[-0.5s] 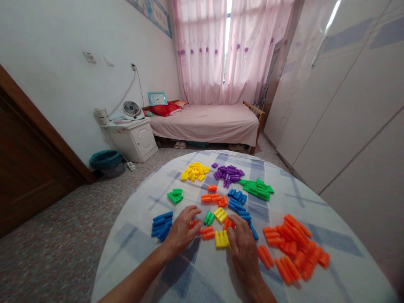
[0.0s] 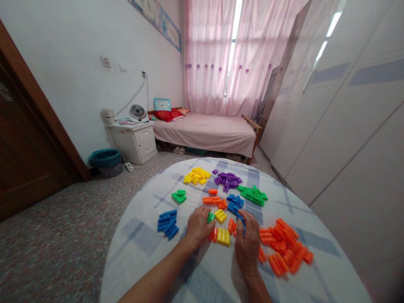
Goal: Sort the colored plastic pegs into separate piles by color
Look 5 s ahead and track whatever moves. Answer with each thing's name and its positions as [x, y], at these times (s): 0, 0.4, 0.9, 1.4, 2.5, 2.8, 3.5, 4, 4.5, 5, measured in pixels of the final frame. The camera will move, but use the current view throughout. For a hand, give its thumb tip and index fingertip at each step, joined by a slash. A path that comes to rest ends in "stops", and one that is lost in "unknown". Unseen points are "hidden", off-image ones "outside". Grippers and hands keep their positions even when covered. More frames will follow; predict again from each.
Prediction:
green double peg block: [211, 217] [192, 200] [181, 200] [171, 200] stops
yellow triple peg block: [220, 216] [220, 216] [220, 216] [220, 216] [221, 212] [196, 178] hidden hidden hidden hidden
yellow triple peg block: [223, 237] [223, 237] [223, 237] [223, 237] [223, 237] [223, 237] [225, 239] [207, 206] hidden hidden
orange double peg block: [213, 235] [213, 218] stops
orange peg block: [232, 227] [232, 227] [232, 227] [232, 227] [229, 223] [229, 220] [228, 220] [228, 216] [228, 212] [222, 219]
left hand: [213, 220]/[212, 214] [192, 203]/[194, 197] [178, 195]/[177, 189] [213, 214]/[216, 209] [220, 216]/[220, 209] [196, 182]/[196, 176] [221, 242]/[223, 239] [207, 212]/[211, 202] [209, 193]/[211, 186] [209, 211]/[212, 206]
right hand: [239, 223]/[238, 213] [244, 225]/[243, 216] [242, 223]/[240, 216] [240, 225]/[238, 218] [232, 230]/[230, 220] [231, 230]/[229, 220] [234, 227]/[231, 219] [236, 226]/[234, 217] [231, 226]/[230, 217] [244, 228]/[246, 216]

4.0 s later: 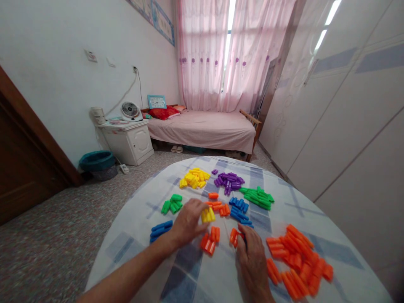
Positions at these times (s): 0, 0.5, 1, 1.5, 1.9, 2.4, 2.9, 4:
blue peg block: hidden hidden [246, 242] [247, 238] [236, 243] [232, 246] [167, 212] hidden
blue peg block: [241, 217] [241, 217] [241, 217] [241, 217] [241, 217] [241, 217] [241, 217] [241, 226]
orange peg block: [234, 237] [235, 235] [228, 252] stops
left hand: [207, 222]/[211, 211] [210, 200]/[211, 191] [209, 220]/[213, 214] [212, 225]/[216, 219] [229, 252]/[234, 237] [231, 248]/[236, 244] [166, 217]/[171, 207] [240, 231]/[243, 230]
right hand: [241, 237]/[239, 226] [236, 238]/[234, 226] [252, 240]/[252, 226] [244, 238]/[244, 226] [250, 235]/[245, 225] [250, 233]/[243, 227] [245, 232]/[239, 227] [260, 234]/[254, 225]

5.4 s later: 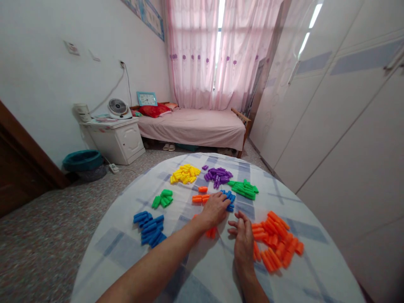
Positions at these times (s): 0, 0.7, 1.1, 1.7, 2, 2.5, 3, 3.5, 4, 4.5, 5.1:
green double peg block: [167, 193] [167, 193] [167, 193] [167, 193] [167, 193] [170, 188] [174, 186] stops
blue peg block: [230, 207] [192, 199] [135, 214] [147, 206] hidden hidden hidden hidden hidden hidden hidden
small blue peg block: [224, 193] [224, 193] [224, 193] [224, 193] [224, 193] [224, 193] [227, 195] [210, 199] [152, 213] [152, 206] [152, 206]
small blue peg block: [231, 197] [231, 197] [231, 197] [231, 197] [231, 197] [231, 197] [231, 197] [231, 197] [231, 197] [231, 197] [221, 200]
left hand: [226, 211]/[231, 206] [195, 199]/[197, 195] [139, 213]/[139, 206] [141, 204]/[145, 200] [157, 201]/[154, 193] [165, 199]/[166, 189] [225, 198]/[227, 196] [211, 205]/[216, 195] [158, 216]/[161, 206] [223, 202]/[227, 196] [221, 204]/[224, 197]
right hand: [242, 219]/[238, 214] [240, 218]/[236, 214] [236, 218]/[234, 213] [236, 219]/[233, 214] [234, 218]/[232, 213] [234, 219]/[232, 213] [237, 219]/[233, 214] [236, 218]/[233, 214] [234, 218]/[232, 213] [237, 218]/[233, 213] [237, 218]/[233, 213]

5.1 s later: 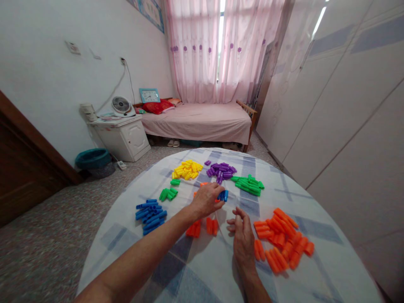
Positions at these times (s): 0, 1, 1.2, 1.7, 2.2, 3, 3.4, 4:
orange triple peg block: [193, 230] [202, 232] [204, 232] [201, 234] [201, 234] [218, 226] [247, 238] [234, 265]
orange double peg block: hidden [199, 218] [206, 220] [207, 225] [207, 225] hidden hidden hidden
orange peg block: [212, 226] [211, 226] [212, 227] [261, 222] hidden hidden hidden hidden
left hand: [222, 201]/[225, 193] [204, 214]/[207, 206] [201, 210]/[207, 206] [198, 206]/[208, 210] [192, 203]/[203, 204] [195, 204]/[205, 206] stops
right hand: [239, 216]/[236, 209] [210, 234]/[211, 213] [211, 235]/[208, 217] [258, 224]/[266, 213] [207, 240]/[205, 219] [220, 229]/[216, 226] [263, 224]/[258, 221] [244, 225]/[242, 216]

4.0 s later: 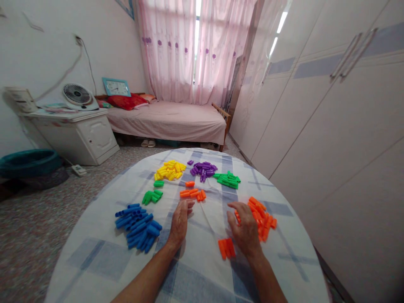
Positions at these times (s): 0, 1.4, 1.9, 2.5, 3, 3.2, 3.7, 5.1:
orange peg block: [201, 195] [245, 220] hidden hidden hidden hidden hidden hidden
orange peg block: [189, 194] [189, 194] [189, 193] [191, 205] [200, 216] stops
small orange double peg block: [190, 184] [190, 184] [190, 184] [194, 200] [223, 214] [227, 215] hidden hidden
left hand: [186, 202]/[193, 204] [186, 201]/[193, 202] [184, 201]/[188, 195] [181, 201]/[183, 194] [181, 201]/[185, 195] [181, 201]/[185, 196] [181, 201]/[185, 195] [195, 206]/[197, 203]
right hand: [230, 213]/[227, 206] [244, 227]/[246, 213] [196, 198]/[194, 184] [197, 208]/[192, 199] [226, 219]/[222, 213] [243, 220]/[236, 206] [218, 223]/[214, 211] [165, 188]/[160, 186]

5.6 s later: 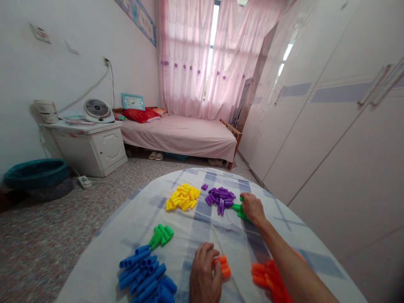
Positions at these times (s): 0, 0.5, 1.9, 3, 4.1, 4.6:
green double peg block: [166, 235] [166, 235] [166, 235] [172, 246] hidden hidden
left hand: [216, 262]/[221, 255] [219, 262]/[224, 255] [216, 264]/[222, 258] [217, 261]/[219, 257] [217, 264]/[221, 257] [209, 256]/[212, 245]
right hand: [244, 201]/[239, 198] [183, 231]/[173, 217] [234, 207]/[233, 200] [178, 250]/[176, 242] [294, 254]/[289, 243] [243, 287]/[235, 266]

